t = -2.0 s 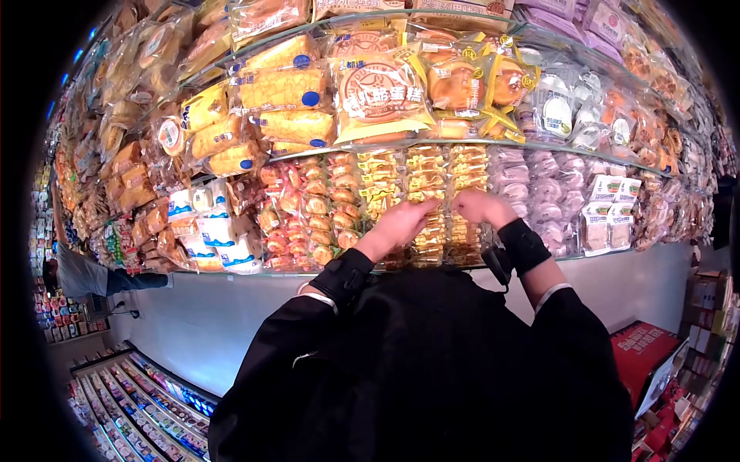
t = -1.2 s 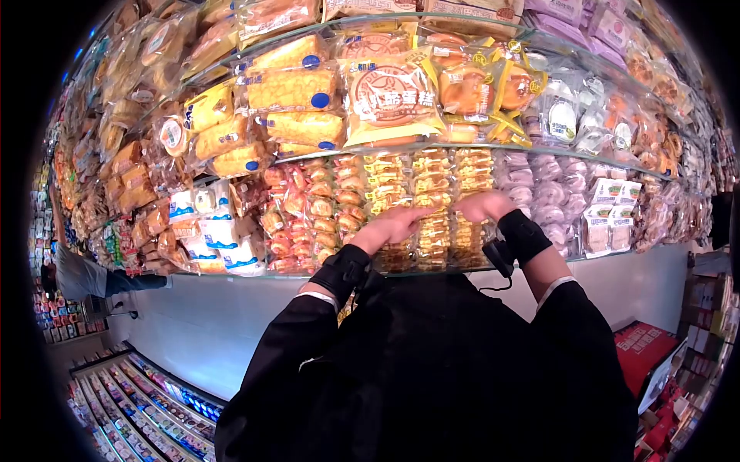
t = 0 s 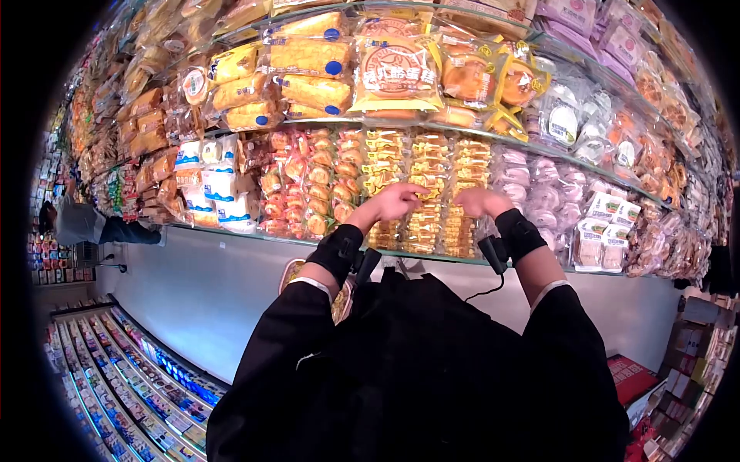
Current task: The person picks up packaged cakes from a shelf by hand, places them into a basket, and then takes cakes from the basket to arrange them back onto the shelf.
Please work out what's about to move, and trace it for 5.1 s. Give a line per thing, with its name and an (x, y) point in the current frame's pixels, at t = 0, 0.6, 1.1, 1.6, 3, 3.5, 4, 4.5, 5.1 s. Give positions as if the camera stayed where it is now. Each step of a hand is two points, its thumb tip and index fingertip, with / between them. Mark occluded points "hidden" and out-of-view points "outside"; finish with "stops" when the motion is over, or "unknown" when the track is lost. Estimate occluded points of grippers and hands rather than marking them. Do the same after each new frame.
yellow star-label cake packet: hidden hidden hidden (316, 294) (329, 333) (426, 301) (416, 212) (388, 195) (393, 197)
yellow star-label cake packet: hidden hidden hidden hidden (306, 355) (336, 318) (324, 191) stops
yellow star-label cake packet: hidden hidden hidden hidden (285, 333) (316, 285) (288, 184) (292, 174) (291, 172)
left hand: (420, 202)/(430, 191) (345, 340)/(345, 330) (314, 371)/(317, 364) (305, 317)/(297, 321) (285, 342)/(290, 332) (317, 306)/(320, 291) (303, 187)/(295, 183) (301, 185)/(267, 178) (379, 193)/(392, 180)
right hand: (466, 206)/(459, 205) (471, 196)/(466, 197) (390, 301)/(387, 295) (314, 297)/(318, 285) (334, 325)/(330, 319) (431, 312)/(434, 281) (420, 220)/(421, 201) (393, 201)/(411, 189) (381, 223)/(387, 224)

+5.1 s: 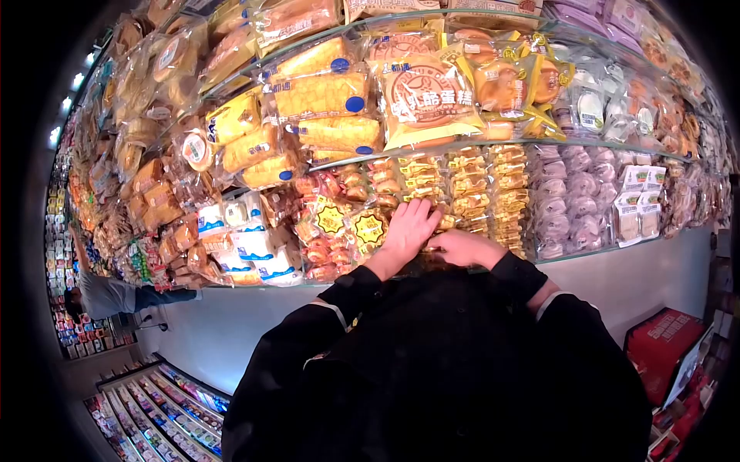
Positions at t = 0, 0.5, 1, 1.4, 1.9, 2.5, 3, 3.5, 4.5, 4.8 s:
yellow star-label cake packet: (369, 229) (369, 229) (369, 229) (377, 223) (375, 230) (493, 219) (483, 220) (480, 213) (471, 211) (471, 211)
left hand: (428, 221)/(437, 206) (414, 224)/(428, 208) (417, 227)/(429, 209) (384, 226)/(376, 199) (376, 243)/(356, 223) (485, 227)/(500, 187) (476, 224)/(483, 202) (470, 216)/(475, 206) (323, 211)/(302, 196) (333, 212)/(309, 201)
right hand: (435, 249)/(439, 249) (440, 245)/(427, 241) (443, 247)/(429, 244) (439, 236)/(425, 231) (447, 265)/(434, 263) (483, 240)/(473, 242) (478, 249)/(477, 247) (482, 241)/(478, 241) (475, 234)/(475, 233) (479, 243)/(476, 244)

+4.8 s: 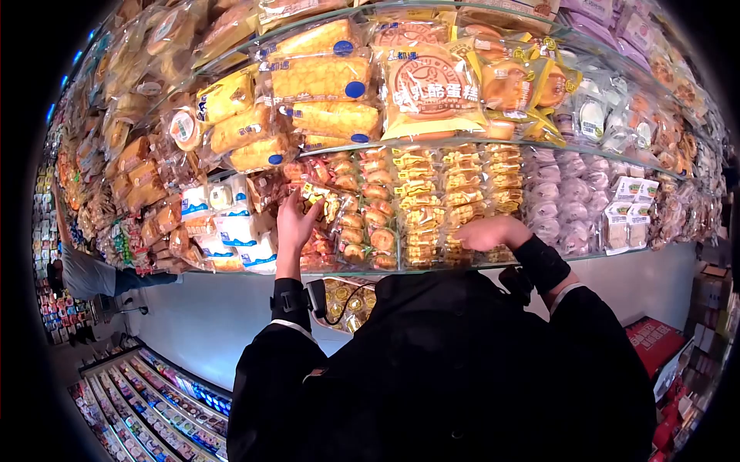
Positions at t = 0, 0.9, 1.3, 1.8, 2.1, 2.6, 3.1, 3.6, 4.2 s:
yellow star-label cake packet: (321, 204) (316, 224) (370, 240) (434, 255) (495, 244) (518, 244) (516, 221) (512, 217) (500, 218)
left hand: (321, 200)/(297, 187) (318, 218)/(303, 216) (372, 232)/(354, 221) (447, 257)/(437, 230) (501, 249)/(503, 228) (521, 255)/(531, 227) (502, 217)/(507, 209) (502, 213)/(502, 206) (503, 211)/(506, 207)
right hand: (469, 241)/(465, 241) (463, 232)/(445, 222) (461, 229)/(461, 231) (473, 233)/(463, 239) (503, 256)/(495, 237) (533, 250)/(533, 233) (536, 246)/(538, 241) (518, 239)/(519, 241) (506, 223)/(504, 224)

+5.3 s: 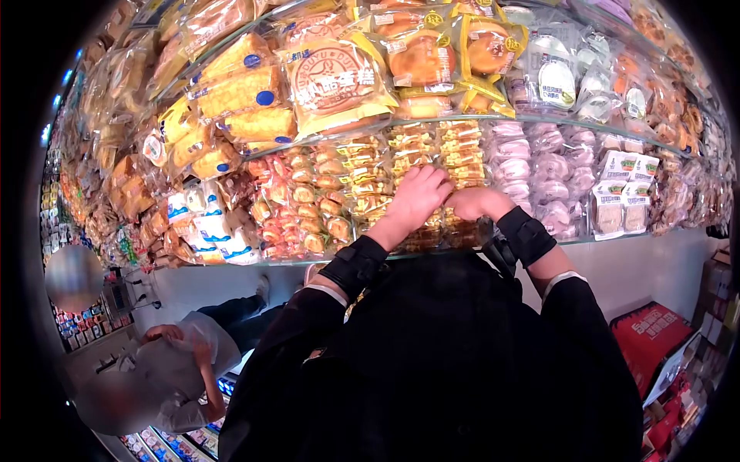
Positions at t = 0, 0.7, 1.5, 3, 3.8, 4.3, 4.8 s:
yellow star-label cake packet: hidden hidden hidden (342, 281) (363, 336) (480, 248) (465, 210)
yellow star-label cake packet: hidden hidden hidden hidden (314, 332) (416, 248) (402, 240)
yellow star-label cake packet: hidden hidden hidden (334, 298) (320, 353) (395, 266) (390, 264)
left hand: (443, 194)/(452, 182) (443, 196)/(453, 177) (338, 366)/(335, 359) (335, 294)/(330, 295) (311, 343)/(318, 327) (393, 277)/(396, 251) (382, 269)/(389, 250)
right hand: (459, 211)/(454, 212) (456, 219)/(446, 216) (408, 323)/(409, 327) (328, 284)/(332, 278) (350, 338)/(354, 326) (485, 245)/(482, 224) (477, 223)/(461, 202)

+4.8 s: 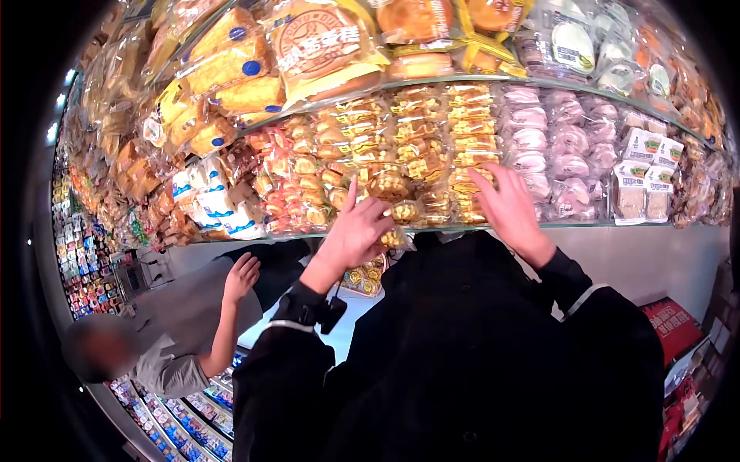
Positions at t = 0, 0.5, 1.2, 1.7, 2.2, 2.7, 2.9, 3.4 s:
yellow star-label cake packet: (402, 213) (352, 231) (381, 232) (404, 193) (452, 122) (431, 146) stops
yellow star-label cake packet: (391, 238) (353, 259) (342, 246) (358, 219) (374, 192) stops
left hand: (382, 244)/(390, 223) (360, 269)/(350, 244) (330, 237)/(332, 224) (383, 189)/(378, 162) (368, 207)/(356, 189) (364, 197)/(359, 190) (361, 196)/(360, 187) (359, 197)/(362, 181)
right hand: (485, 196)/(468, 172) (382, 250)/(374, 226) (421, 226)/(411, 196) (439, 175)/(428, 160) (476, 117)/(508, 104) (454, 183)/(467, 161) (386, 222)/(386, 215) (382, 218)/(383, 217)

